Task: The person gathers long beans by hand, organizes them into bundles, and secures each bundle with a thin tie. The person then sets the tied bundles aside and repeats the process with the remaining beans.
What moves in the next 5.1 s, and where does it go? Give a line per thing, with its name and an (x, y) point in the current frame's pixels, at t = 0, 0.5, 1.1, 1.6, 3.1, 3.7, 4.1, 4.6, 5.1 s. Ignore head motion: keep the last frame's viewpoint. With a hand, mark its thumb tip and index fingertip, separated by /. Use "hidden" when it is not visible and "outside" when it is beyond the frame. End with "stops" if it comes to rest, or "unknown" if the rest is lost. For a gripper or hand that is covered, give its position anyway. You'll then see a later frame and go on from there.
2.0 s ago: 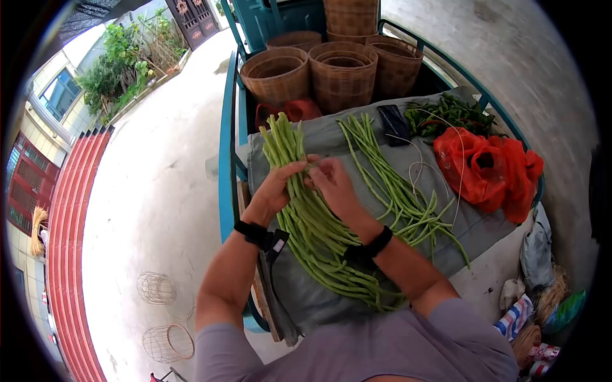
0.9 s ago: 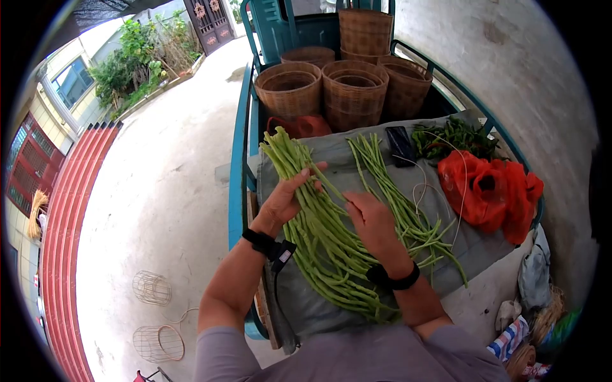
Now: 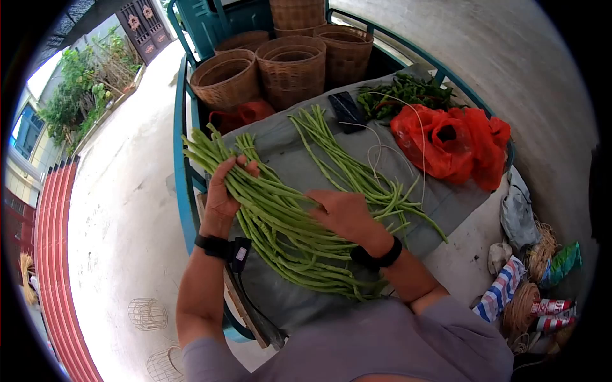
bundle of long green beans: (273, 205) (283, 217) (272, 218) (260, 230) (259, 223) (247, 228) (242, 226) (242, 229) (244, 231)
thin straw tie: (386, 146) (386, 146) (371, 150) (266, 117) (239, 177) (245, 162) (237, 172) (238, 179) (248, 185)
left hand: (231, 157)/(238, 161) (231, 160)/(232, 158) (230, 160)/(234, 163) (227, 171)/(234, 165) (244, 176)/(250, 165) (208, 157)/(259, 171) (216, 156)/(255, 178) (230, 164)/(259, 181) (233, 166)/(258, 177)
right hand: (313, 211)/(310, 196) (408, 198)/(410, 195) (378, 156)/(380, 156) (311, 134)/(310, 136) (246, 169)/(244, 171) (274, 105)/(268, 115) (252, 142)/(237, 151) (245, 143)/(231, 157) (267, 132)/(257, 136)

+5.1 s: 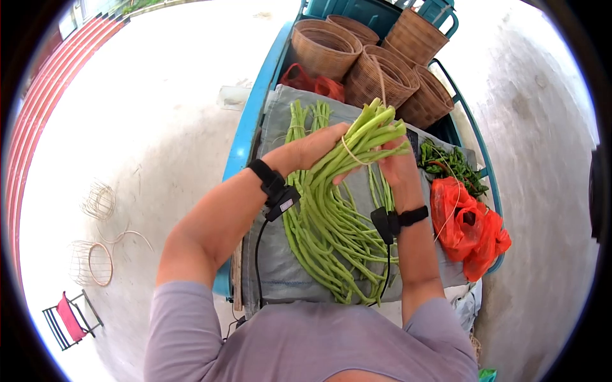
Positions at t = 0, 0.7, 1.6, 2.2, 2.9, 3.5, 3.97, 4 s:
thin straw tie: (349, 153) (345, 155) (340, 145) (350, 145) (350, 157) (352, 164) (356, 168) (357, 168)
left hand: (363, 131)/(372, 155) (366, 132)/(374, 143) (353, 122)/(365, 141) (356, 119)/(362, 137) (363, 133)/(368, 149) (365, 131)/(367, 157) stops
right hand: (390, 125)/(377, 121) (360, 143)/(360, 132) (375, 149)/(368, 147) (393, 131)/(380, 128) (381, 146)/(365, 149) (370, 155)/(361, 153) (382, 153)/(369, 151) (383, 154)/(369, 151)

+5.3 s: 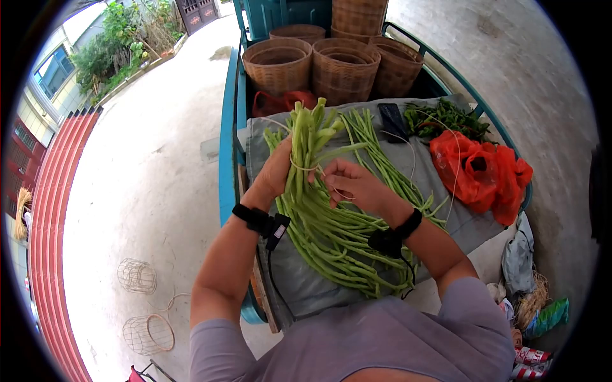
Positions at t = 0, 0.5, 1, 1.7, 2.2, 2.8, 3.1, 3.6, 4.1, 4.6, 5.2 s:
bundle of long green beans: (306, 202) (303, 199) (320, 185) (346, 184) (356, 198) (352, 188) stops
bundle of thinner long green beans: (392, 177) (392, 177) (392, 177) (392, 177) (392, 177) (392, 177) (392, 177) (392, 177) (395, 173) (466, 160) (447, 193)
thin straw tie: (308, 169) (292, 159) (290, 133) (329, 132) stops
left hand: (304, 136)/(318, 146) (279, 132)/(291, 139) (272, 125)/(300, 132) (283, 147)/(284, 149) (284, 145)/(287, 148) (292, 146)/(292, 146) (332, 138)/(330, 141) (350, 180)/(352, 179) (351, 185)/(355, 182) (357, 180)/(353, 180) (362, 175)/(378, 177)
right hand: (330, 179)/(326, 177) (313, 195)/(313, 174) (319, 209)/(318, 171) (336, 181)/(346, 158) (364, 219)/(374, 200) (406, 250)/(407, 236) (420, 194)/(425, 171) (356, 161)/(373, 133) (378, 154)/(384, 153) (428, 141)/(420, 129) (423, 185)/(421, 162)

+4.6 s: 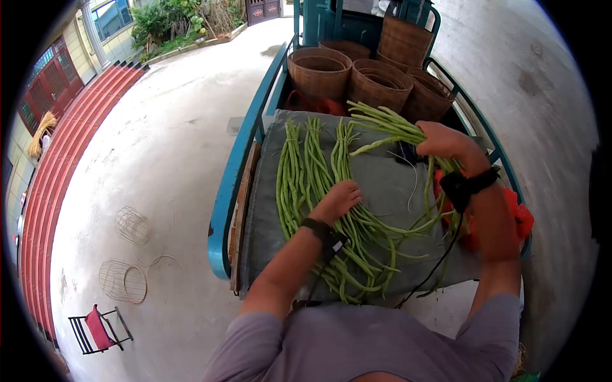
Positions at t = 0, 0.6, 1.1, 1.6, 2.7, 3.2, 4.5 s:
bundle of thinner long green beans: (440, 158) (427, 199) (403, 216) (401, 209) (383, 210) (377, 212) (378, 211)
left hand: (353, 180)/(352, 183) (359, 176)/(374, 184) (352, 179)/(364, 179) (349, 172)/(337, 164) (340, 182)/(348, 182) (342, 184)/(350, 183) (344, 185)/(354, 183)
right hand: (418, 149)/(415, 139) (412, 197)/(414, 174) (380, 214)/(380, 202) (399, 200)/(395, 198) (386, 207)/(387, 201) (382, 206)/(382, 201) (390, 203)/(392, 198)

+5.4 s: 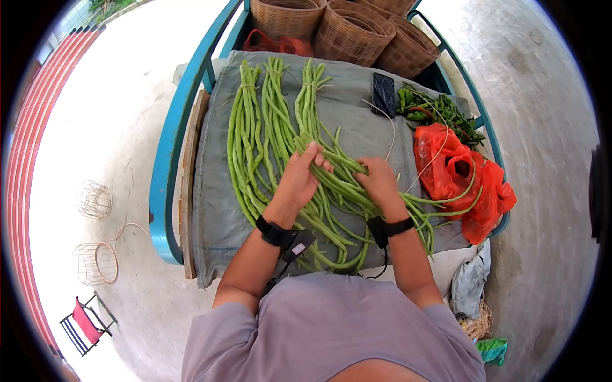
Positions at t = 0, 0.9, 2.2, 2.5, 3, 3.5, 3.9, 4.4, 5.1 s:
left hand: (311, 142)/(320, 150) (311, 140)/(324, 138) (307, 142)/(315, 145) (308, 146)/(316, 153) (308, 143)/(319, 141) (308, 143)/(318, 145) (308, 145)/(314, 150) (308, 144)/(316, 150) (309, 143)/(314, 138)
right hand: (357, 176)/(361, 164) (357, 166)/(357, 159) (343, 178)/(341, 170) (338, 159)/(346, 157) (346, 160)/(344, 150) (337, 173)/(337, 170) (340, 167)/(343, 159) (344, 164)/(348, 157) (347, 170)/(346, 163)

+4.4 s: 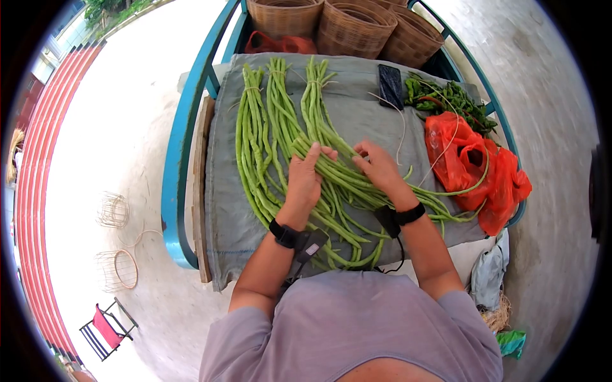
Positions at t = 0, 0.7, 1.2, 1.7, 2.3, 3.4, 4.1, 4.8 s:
bundle of thinner long green beans: (356, 181) (355, 184) (351, 183) (355, 182) (395, 175) (366, 202) (366, 204) (371, 207)
thin straw tie: (402, 116) (402, 116) (402, 116) (402, 116) (402, 116) (402, 116) (405, 121) (381, 157)
left hand: (314, 143)/(323, 148) (316, 142)/(321, 136) (316, 145)/(317, 140) (320, 143)/(329, 135) (341, 154)/(328, 120) (349, 165)/(347, 163) (348, 171)/(346, 168) (367, 171)/(364, 166)
right hand: (353, 160)/(358, 153) (356, 166)/(355, 159) (354, 166)/(352, 159) (356, 166)/(356, 166) (383, 177)/(393, 161) (392, 174)/(393, 166) (400, 155)/(407, 149) (405, 183)/(401, 169)

